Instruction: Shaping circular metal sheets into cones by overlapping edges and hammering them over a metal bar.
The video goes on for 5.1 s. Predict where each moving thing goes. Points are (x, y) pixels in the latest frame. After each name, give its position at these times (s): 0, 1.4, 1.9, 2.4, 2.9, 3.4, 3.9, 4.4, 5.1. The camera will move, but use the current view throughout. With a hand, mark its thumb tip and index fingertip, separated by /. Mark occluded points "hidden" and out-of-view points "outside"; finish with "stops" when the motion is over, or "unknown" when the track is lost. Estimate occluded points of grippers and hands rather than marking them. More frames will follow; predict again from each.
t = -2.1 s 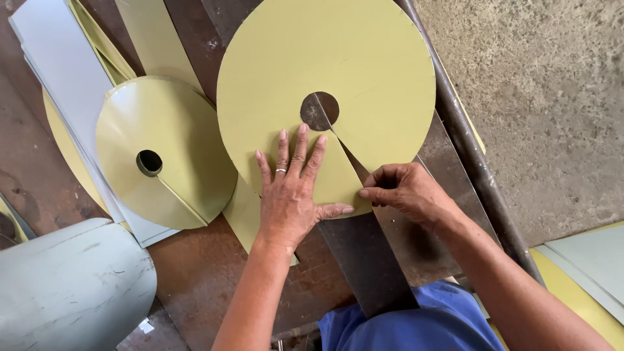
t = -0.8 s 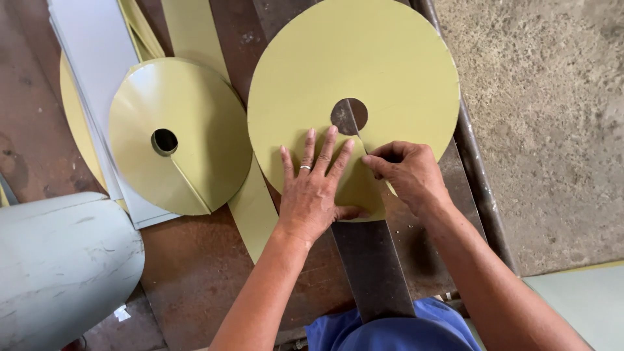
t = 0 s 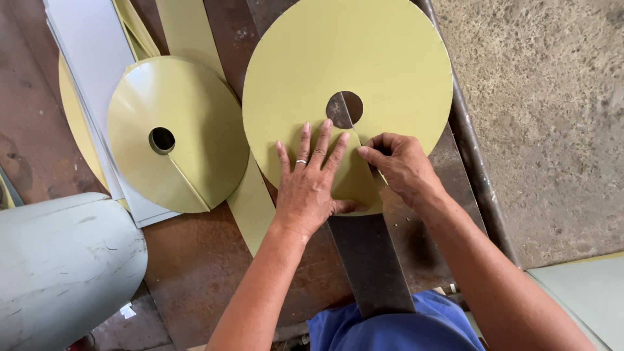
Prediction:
flat steel beating bar with black handle: hidden (439, 203) (445, 224) (405, 225) (406, 225) (401, 234) (444, 226) (394, 226) (403, 203)
left hand: (355, 210)/(347, 134) (363, 216)/(344, 132) (360, 216)/(340, 127) (361, 213)/(336, 130) (361, 214)/(335, 130) (360, 219)/(334, 135) (362, 220)/(335, 133) (359, 217)/(337, 134) (357, 216)/(329, 133)
right hand: (361, 151)/(362, 153) (424, 224)/(461, 216) (447, 293)/(463, 297) (416, 283)/(435, 293) (415, 285)/(430, 297) (417, 287)/(431, 300) (452, 284)/(449, 294) (416, 267)/(426, 282) (418, 246)/(414, 261)

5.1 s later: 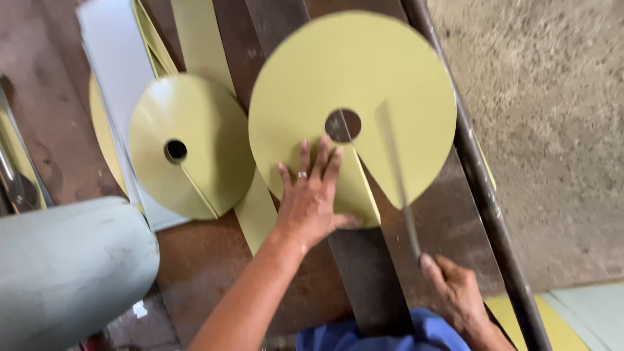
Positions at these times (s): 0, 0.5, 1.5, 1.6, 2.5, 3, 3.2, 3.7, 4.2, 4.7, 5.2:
slit sheet-metal disc, yellow on one side and grey on the other: (342, 99) (343, 96) (338, 86) (366, 64) (339, 83) stops
flat steel beating bar with black handle: (409, 216) (395, 227) (467, 252) stops
left hand: (360, 227)/(334, 147) (362, 226)/(337, 144) (290, 181)/(265, 172) (303, 171)/(283, 162) (298, 192)/(275, 179) (371, 209)/(342, 130) (369, 205)/(344, 129) (363, 209)/(345, 130) stops
right hand: (425, 262)/(421, 277) (421, 269)/(432, 287) (423, 160)/(421, 147) (465, 156)/(463, 142) (382, 193)/(387, 183) (380, 188)/(383, 188) (381, 189)/(383, 189) (377, 191)/(382, 192) (376, 191)/(380, 192) (392, 188)/(385, 198) (382, 196)/(380, 200)

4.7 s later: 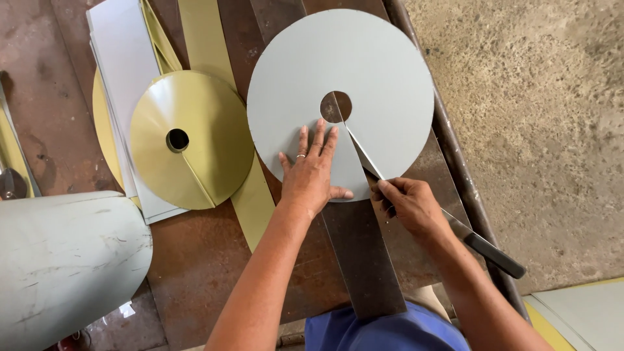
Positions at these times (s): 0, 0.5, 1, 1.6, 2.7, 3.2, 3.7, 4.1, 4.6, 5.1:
flat steel beating bar with black handle: (453, 224) (453, 224) (437, 218) (486, 240) (417, 214) (395, 227) (406, 205) (400, 196) (397, 205) (413, 202)
right hand: (380, 183)/(375, 193) (371, 191)/(369, 196) (437, 229)/(468, 212) (484, 302)/(487, 302) (428, 269)/(444, 282) (415, 272)/(431, 285) (421, 257)/(434, 271) (414, 245)/(425, 257) (415, 247)/(427, 260) (416, 250)/(422, 262)

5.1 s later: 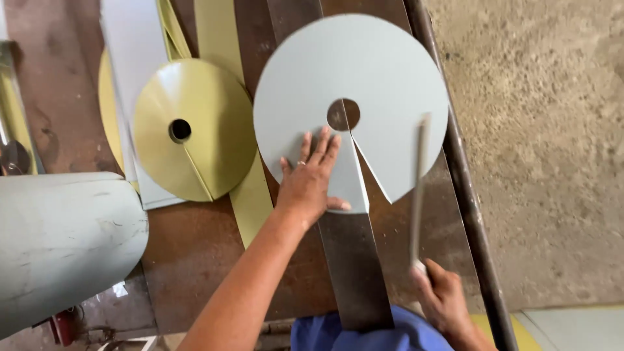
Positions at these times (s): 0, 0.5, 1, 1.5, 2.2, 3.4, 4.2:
slit sheet-metal disc, yellow on one side and grey on the other: (344, 92) (345, 94) (349, 96) (353, 113) (351, 236) (371, 242) (368, 246)
flat steel beating bar with black handle: (416, 224) (401, 221) (447, 215) (487, 253) (474, 261) (383, 250) (376, 250)
left hand: (346, 216)/(338, 138) (344, 218)/(336, 142) (333, 232)/(336, 146) (317, 207)/(337, 187) (321, 170)/(278, 162) (329, 158)/(300, 174) (332, 155)/(301, 172)
right hand: (415, 270)/(419, 283) (410, 262)/(415, 273) (447, 264)/(447, 289) (481, 303)/(472, 328) (473, 320)/(487, 314) (407, 303)/(404, 328) (396, 308)/(382, 318)

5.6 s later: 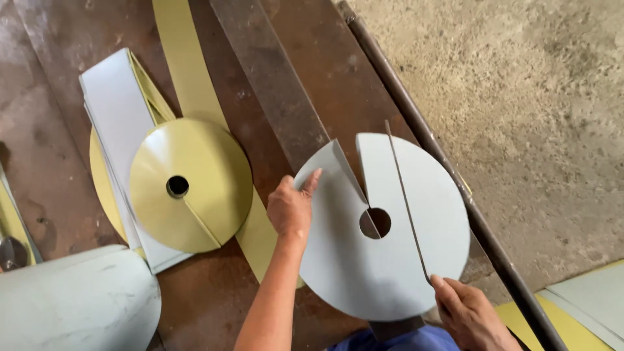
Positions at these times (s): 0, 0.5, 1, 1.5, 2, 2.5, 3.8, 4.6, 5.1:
slit sheet-metal disc, yellow on one side and grey on the other: (379, 245) (380, 245) (381, 248) (384, 251) (386, 259) (383, 247) stops
flat steel beating bar with black handle: (415, 239) (401, 226) (386, 222) (381, 218) (396, 213) (404, 212) (452, 253) (380, 236) (413, 219)
right hand: (437, 279)/(436, 305) (414, 275)/(426, 296) (401, 272)/(420, 289) (399, 269)/(415, 290) (411, 276)/(421, 296) (414, 270)/(414, 297) (474, 297)/(471, 323) (402, 279)/(407, 299) (427, 274)/(433, 303)

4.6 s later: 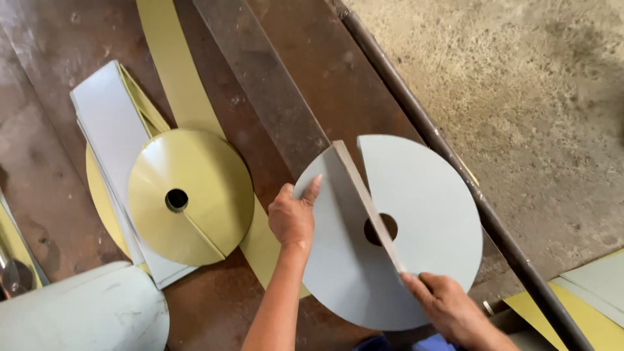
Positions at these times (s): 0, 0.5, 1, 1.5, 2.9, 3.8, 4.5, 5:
slit sheet-metal disc, yellow on one side and grey on the other: (385, 252) (385, 248) (387, 243) (385, 240) (461, 248) (379, 247) (378, 250) (377, 244)
flat steel beating bar with black handle: (382, 232) (414, 213) (404, 228) (395, 222) outside (425, 239) (412, 220) (405, 228)
left hand: (323, 178)/(301, 203) (319, 172)/(297, 200) (319, 172)/(299, 200) (320, 173)/(299, 199) (573, 142)/(419, 132) (292, 220)/(298, 210) (310, 174)/(292, 198) (310, 171)/(293, 200)
right hand: (407, 275)/(414, 295) (432, 269)/(439, 297) (417, 280)/(427, 300) (417, 273)/(420, 287) (508, 248)/(534, 252) (460, 287)/(455, 286) (439, 262)/(434, 280) (433, 262)/(436, 276)

